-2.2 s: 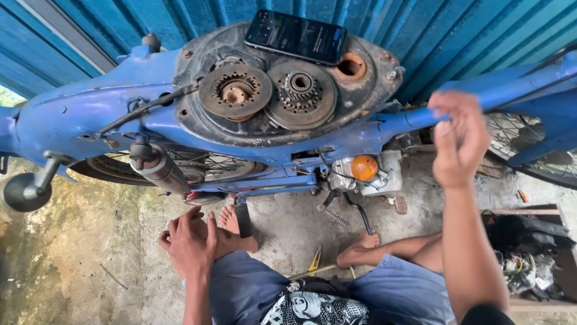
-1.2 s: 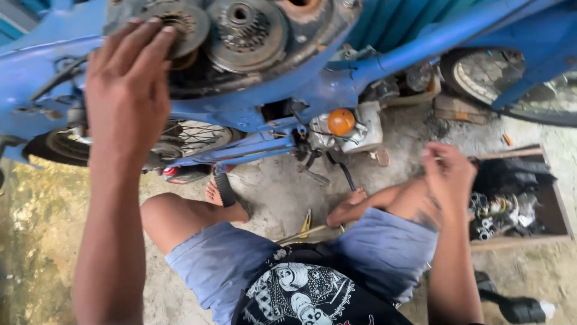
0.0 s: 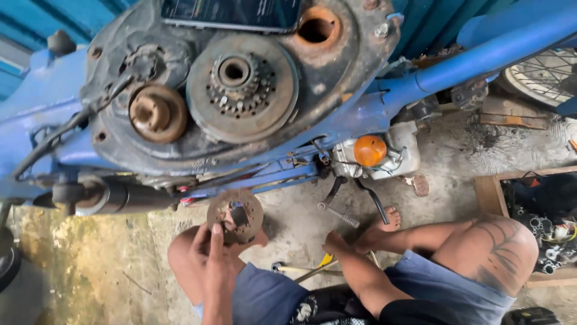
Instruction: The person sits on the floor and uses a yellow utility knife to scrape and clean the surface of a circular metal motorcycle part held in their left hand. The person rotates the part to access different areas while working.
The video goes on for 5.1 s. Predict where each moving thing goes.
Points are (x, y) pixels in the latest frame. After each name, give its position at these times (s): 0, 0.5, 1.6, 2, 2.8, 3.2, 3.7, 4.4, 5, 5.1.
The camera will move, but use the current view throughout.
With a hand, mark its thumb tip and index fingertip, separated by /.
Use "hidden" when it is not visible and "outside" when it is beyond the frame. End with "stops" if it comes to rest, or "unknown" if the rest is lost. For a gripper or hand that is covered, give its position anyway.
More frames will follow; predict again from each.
rusty toothed metal ring plate: (235, 217) (242, 208) (258, 206) (258, 203) (299, 185) (297, 187) (292, 188) (293, 188) (295, 181) (297, 179)
yellow utility knife: (327, 257) (327, 257) (327, 257) (327, 255) (289, 209) (284, 179) (265, 175) (273, 173) (294, 170) (293, 166)
left hand: (215, 226)/(221, 219) (225, 213)/(231, 206) (235, 211)/(245, 209) (239, 207)/(247, 205) (281, 165)/(293, 184) (278, 170)/(291, 190) (273, 174)/(282, 197) (274, 177)/(290, 172) (260, 166)/(296, 147) (264, 162)/(296, 145)
right hand: (321, 245)/(332, 230) (327, 228)/(325, 223) (325, 236)/(325, 233) (319, 241)/(322, 222) (342, 195)/(328, 174) (326, 172)/(325, 164) (311, 167)/(314, 165) (316, 168)/(315, 160) (330, 162)/(332, 150) (332, 161)/(334, 152)

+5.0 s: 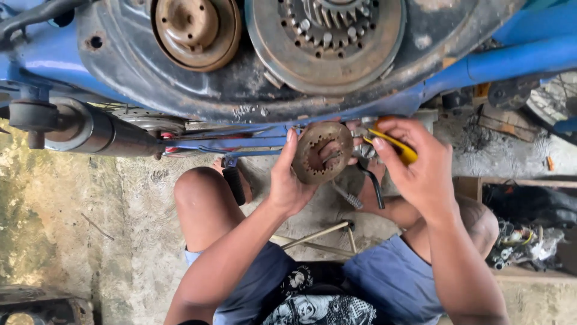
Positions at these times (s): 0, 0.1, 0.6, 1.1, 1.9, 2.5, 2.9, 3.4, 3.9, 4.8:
yellow utility knife: (392, 146) (391, 145) (372, 168) (366, 166) (378, 146) stops
left hand: (298, 130)/(336, 116) (302, 125)/(334, 113) (311, 127)/(334, 124) (287, 146)/(327, 121) (297, 143)/(339, 123) (295, 141)/(337, 123) (293, 142)/(336, 123) (292, 142)/(335, 122) (293, 142)/(333, 123) (301, 139)/(342, 126)
right hand: (374, 140)/(379, 127) (378, 139)/(381, 129) (367, 153)/(369, 137) (349, 160)/(350, 149) (365, 148)/(363, 141) stops

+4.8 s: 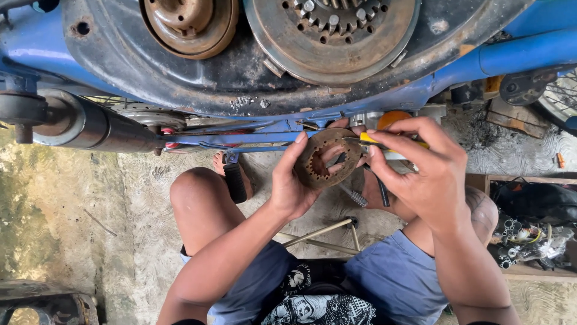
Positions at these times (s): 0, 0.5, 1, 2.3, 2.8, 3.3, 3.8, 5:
rusty toothed metal ring plate: (329, 158) (328, 159) (330, 158) (329, 159) (330, 164) (332, 166) (322, 159) (304, 152)
yellow utility knife: (384, 142) (379, 146) (386, 140) (377, 144) (379, 147) (383, 145) (398, 144) (364, 191)
left hand: (303, 133)/(347, 120) (304, 135)/(345, 119) (304, 134)/(343, 120) (305, 137)/(345, 121) (310, 137)/(350, 132) (315, 137)/(356, 136) (301, 135)/(347, 128) (271, 129)/(329, 119)
right hand: (373, 142)/(370, 137) (369, 145)/(367, 140) (371, 145)/(368, 136) (369, 149)/(366, 141) (369, 147)/(368, 136) (367, 155)/(368, 143) (379, 142)/(381, 124) (356, 193)/(338, 173)

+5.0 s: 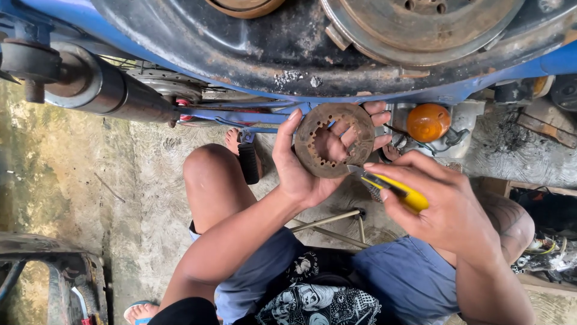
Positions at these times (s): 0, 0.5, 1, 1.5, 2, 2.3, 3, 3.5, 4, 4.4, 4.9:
yellow utility knife: (393, 188) (395, 171) (389, 170) (387, 175) (395, 175) (397, 174) (391, 175) (380, 176) (385, 174) (395, 171) (384, 175)
left hand: (301, 110)/(366, 106) (302, 111)/(364, 104) (303, 114)/(363, 106) (302, 113)/(364, 105) (303, 113)/(362, 104) (304, 113)/(364, 104) (303, 113)/(364, 109) (301, 115)/(362, 117) (302, 115)/(364, 109) (304, 114)/(363, 114) (303, 113)/(365, 107)
right hand: (384, 190)/(367, 166) (387, 177)/(371, 164) (389, 174)/(371, 160) (385, 177)/(368, 161) (390, 174)/(373, 155) (387, 176)/(372, 158) (389, 175)/(372, 158) (380, 179)/(364, 164) (384, 172)/(369, 156) (386, 172)/(372, 156) (381, 174)/(366, 159)

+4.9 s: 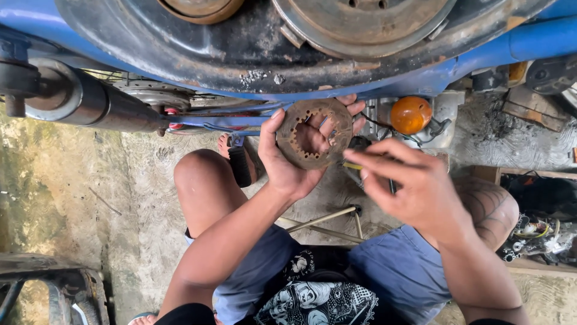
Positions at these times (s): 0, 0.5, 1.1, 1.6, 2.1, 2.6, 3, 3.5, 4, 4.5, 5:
rusty toothed metal ring plate: (315, 134) (315, 134) (344, 146) (347, 155) (347, 160) (348, 160) (347, 155) (342, 142) (341, 139) (343, 141) (336, 139)
yellow utility knife: (368, 168) (363, 170) (388, 147) (376, 146) (382, 148) (384, 147) (393, 148) (362, 169) (356, 170) (357, 168) (352, 170)
left hand: (284, 113)/(343, 103) (285, 113)/(344, 100) (328, 114)/(366, 124) (339, 125)/(369, 136) (344, 124)/(376, 145) (342, 124)/(377, 148) (335, 120)/(377, 138) (318, 113)/(367, 114) (314, 114)/(370, 104) (315, 116)/(369, 106) (306, 115)/(360, 107)
right hand: (365, 168)/(349, 154) (361, 174)/(345, 156) (377, 145)/(371, 130) (369, 149)/(365, 140) (368, 151)/(364, 145) (371, 148)/(367, 142) (377, 147)/(375, 128) (350, 175)/(355, 156) (347, 171)/(344, 157) stops

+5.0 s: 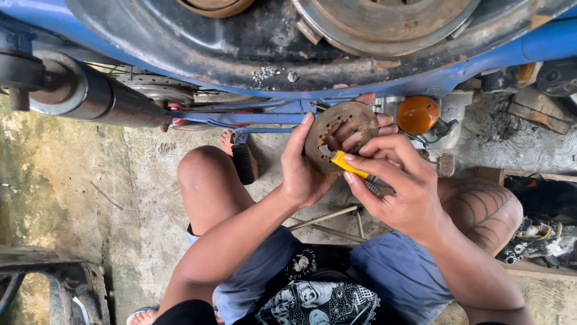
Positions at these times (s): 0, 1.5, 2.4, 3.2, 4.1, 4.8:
rusty toothed metal ring plate: (342, 137) (346, 138) (351, 145) (344, 139) (324, 132) (368, 157)
yellow utility knife: (358, 169) (359, 166) (367, 161) (381, 155) (364, 169) (426, 143)
left hand: (312, 113)/(367, 105) (315, 116)/(371, 102) (331, 123)/(375, 119) (318, 113)/(374, 102) (295, 110)/(358, 99) (332, 116)/(342, 137)
right hand: (350, 170)/(348, 157) (350, 167)/(350, 154) (360, 162)/(364, 149) (378, 157)/(378, 137) (355, 167)/(357, 154) (396, 143)/(407, 125)

